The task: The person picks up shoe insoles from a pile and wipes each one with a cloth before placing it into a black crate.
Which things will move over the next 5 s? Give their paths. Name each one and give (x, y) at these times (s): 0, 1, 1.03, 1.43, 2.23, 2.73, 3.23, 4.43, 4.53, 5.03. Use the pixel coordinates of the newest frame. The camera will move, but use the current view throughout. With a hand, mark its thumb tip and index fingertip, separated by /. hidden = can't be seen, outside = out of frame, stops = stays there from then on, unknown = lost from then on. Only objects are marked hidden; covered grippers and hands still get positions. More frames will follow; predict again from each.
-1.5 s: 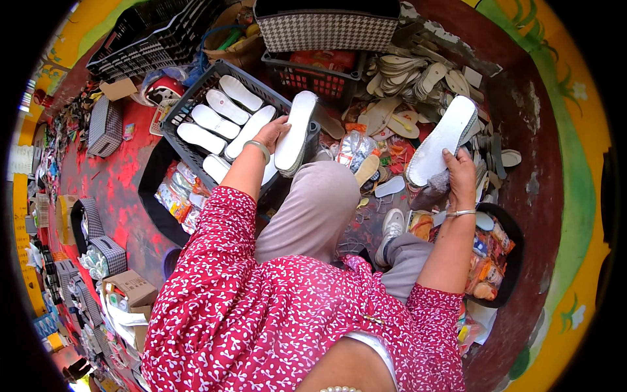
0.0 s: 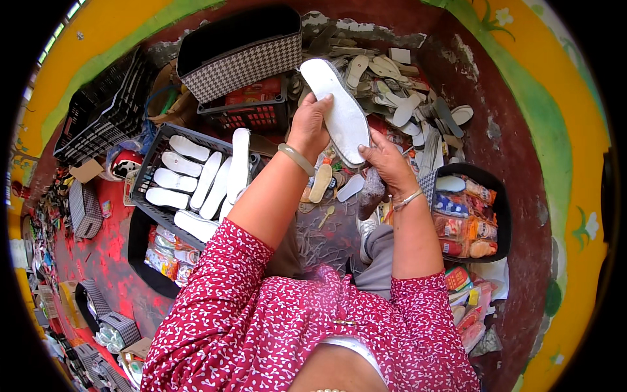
thin stack of white insoles: (339, 111) (324, 109) (325, 110) (336, 109) (326, 104) (322, 110) (317, 99) (327, 98) (326, 100) (321, 105)
gray cloth: (371, 193) (354, 189) (355, 187) (363, 178) (364, 184) (361, 184) (361, 187) (353, 183) (351, 183) (367, 157)
left hand: (333, 96)/(335, 89) (296, 73)/(304, 67) (285, 72)/(300, 66) (277, 75)/(295, 65) (295, 83)/(297, 66) (313, 91)/(321, 84) (328, 94)/(330, 74) (315, 79)/(320, 74) (317, 82)/(321, 80) (311, 76)/(322, 88)
right hand: (359, 145)/(355, 125) (367, 140)/(360, 130) (370, 140)/(364, 130) (392, 126)/(382, 119) (377, 135)/(367, 124) (372, 128)/(351, 127) (367, 130)/(348, 136) (359, 135)/(348, 131) (357, 133)/(347, 131) (392, 133)/(384, 133)

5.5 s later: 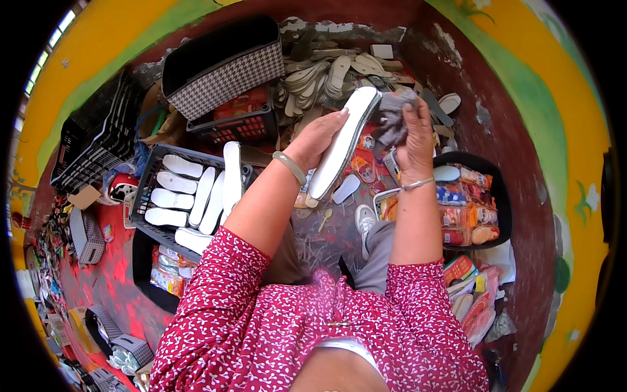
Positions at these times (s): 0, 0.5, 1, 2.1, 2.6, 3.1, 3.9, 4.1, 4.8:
thin stack of white insoles: (344, 142) (345, 142) (309, 115) (345, 129) (359, 140) (362, 129) (307, 110) (296, 106) (352, 148)
gray cloth: (394, 118) (371, 112) (321, 142) (357, 166) (389, 154) (402, 157) (335, 174) (345, 179) (402, 110)
left hand: (345, 111)/(355, 123) (347, 112)/(355, 118) (295, 97)/(310, 99) (344, 111)/(341, 101) (363, 135)/(362, 123) (336, 128)/(325, 124) (284, 98)/(289, 95) (276, 89)/(287, 87) (357, 121)/(368, 126)
right hand: (406, 105)/(406, 94) (363, 114)/(371, 102) (322, 153)/(322, 134) (354, 128)/(354, 122) (392, 122)/(383, 117) (405, 128)/(402, 120) (335, 144)/(333, 137) (347, 138)/(338, 141) (406, 109)/(412, 94)

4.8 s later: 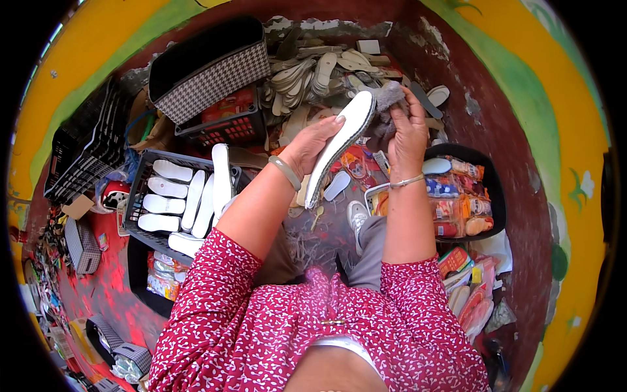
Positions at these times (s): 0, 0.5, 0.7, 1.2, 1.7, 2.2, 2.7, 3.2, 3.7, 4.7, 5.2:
thin stack of white insoles: (340, 144) (328, 135) (314, 115) (323, 132) (286, 114) (287, 110) (280, 111) (305, 124) (337, 161) (343, 145) (343, 150)
gray cloth: (389, 104) (342, 124) (311, 155) (338, 124) (326, 179) (330, 188) (335, 198) (356, 172) (378, 170) (385, 161) (384, 161)
left hand: (343, 117)/(355, 121) (322, 104)/(333, 110) (308, 100)/(320, 103) (311, 104)/(323, 108) (268, 97)/(280, 96) (266, 94)/(278, 90) (256, 96)/(268, 91) (310, 98)/(327, 105) (355, 133)/(370, 157) (355, 143)/(360, 132) (344, 123)/(360, 138)
right hand: (393, 103)/(398, 87) (346, 134)/(339, 116) (325, 162)/(308, 149) (339, 130)/(333, 112) (341, 175)/(323, 172) (316, 157)/(332, 152) (324, 165)/(335, 168) (354, 137)/(352, 112) (388, 117)/(380, 110) (386, 124)/(388, 102) (387, 121)/(390, 111)

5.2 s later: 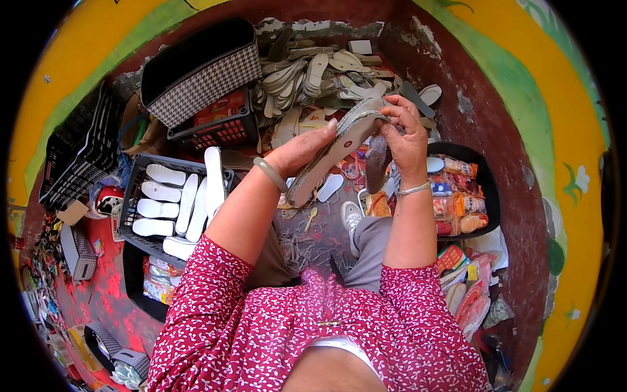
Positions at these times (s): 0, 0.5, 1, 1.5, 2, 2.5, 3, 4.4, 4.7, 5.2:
thin stack of white insoles: (335, 152) (338, 155) (338, 156) (341, 170) (362, 140) (357, 118) (358, 121) (130, 228) (122, 254) (148, 213)
gray cloth: (376, 162) (373, 166) (371, 162) (388, 181) (393, 167) (390, 168) (389, 163) (362, 204) (364, 192) (359, 197)
left hand: (336, 124)/(352, 139) (347, 137)/(359, 141) (351, 146)/(359, 141) (349, 152)/(365, 159) (326, 128)/(349, 126) (310, 105)/(317, 104) (309, 116)/(319, 106) (139, 227)/(141, 218) (124, 254)/(125, 251) (150, 213)/(150, 210)
right hand: (379, 122)/(382, 112) (380, 120)/(383, 113) (385, 112)/(384, 97) (393, 128)/(385, 119) (418, 119)/(411, 114) (416, 116)/(408, 111) (428, 115)/(418, 108) (377, 139)/(360, 135) (373, 138)/(358, 138) (364, 142)/(351, 144)

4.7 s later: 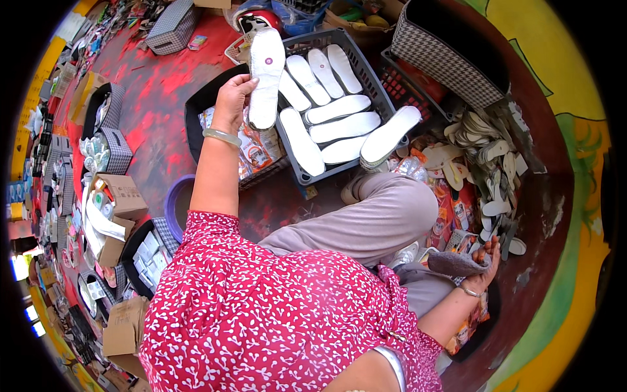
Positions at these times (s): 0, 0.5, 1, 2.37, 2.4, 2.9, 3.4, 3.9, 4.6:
thin stack of white insoles: (265, 78) (319, 80) (345, 95) (337, 107) stops
thick stack of white insoles: (390, 136) (390, 136) (390, 136) (388, 136) (390, 137) (431, 113) (522, 207) (492, 253) (492, 242)
gray cloth: (458, 263) (454, 261) (449, 264) (449, 261) (449, 265) (451, 261) (482, 249) (493, 266) (493, 259)
left hand: (257, 78)/(259, 76) (312, 78)/(312, 76) (341, 105)/(343, 103) (377, 123)/(367, 127) (381, 128)/(374, 131) (416, 105)/(420, 104) (514, 183)/(513, 194) (484, 233)/(481, 239) (488, 224)/(487, 232)
right hand: (499, 246)/(494, 235) (493, 241)/(487, 232) (486, 238)/(480, 232) (484, 235)/(478, 231) (484, 235)/(478, 231) (477, 234)/(477, 225) (527, 226)/(518, 201) (528, 246)/(520, 229) (526, 240)/(513, 217)

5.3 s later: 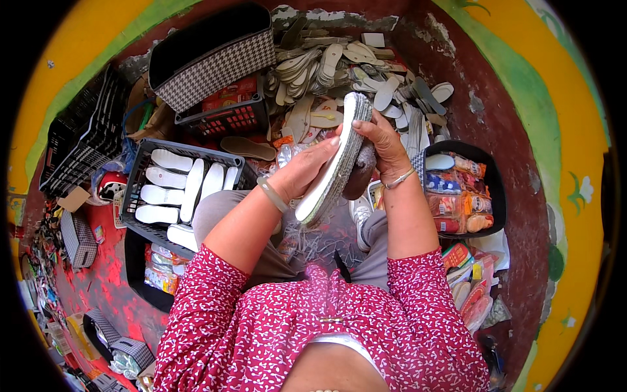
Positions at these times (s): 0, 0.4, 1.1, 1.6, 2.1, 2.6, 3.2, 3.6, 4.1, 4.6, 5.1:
thick stack of white insoles: (336, 160) (330, 161) (331, 168) (333, 169) (311, 147) (326, 155) (320, 147) (300, 127) (276, 117) (322, 140) (273, 117)
gray cloth: (361, 171) (360, 175) (374, 163) (366, 169) (358, 144) (356, 121) (327, 126) (321, 159) (337, 160) (340, 107) (316, 153)
left hand: (337, 141)/(354, 144) (345, 172)/(357, 151) (340, 172)/(358, 159) (355, 172)/(359, 161) (320, 125)/(325, 135) (346, 141)/(345, 135) (315, 120)/(329, 120) (287, 108)/(299, 103) (254, 99)/(272, 96) (312, 117)/(324, 111) (254, 100)/(267, 95)
right hand: (357, 123)/(348, 110) (350, 129)/(352, 99) (360, 134)/(354, 107) (354, 123)/(350, 111) (375, 114)/(366, 115) (368, 104)/(365, 92) (337, 132)/(326, 119) (332, 159)/(315, 151) (346, 155)/(334, 145) (340, 107)/(342, 95) (319, 155)/(309, 143)

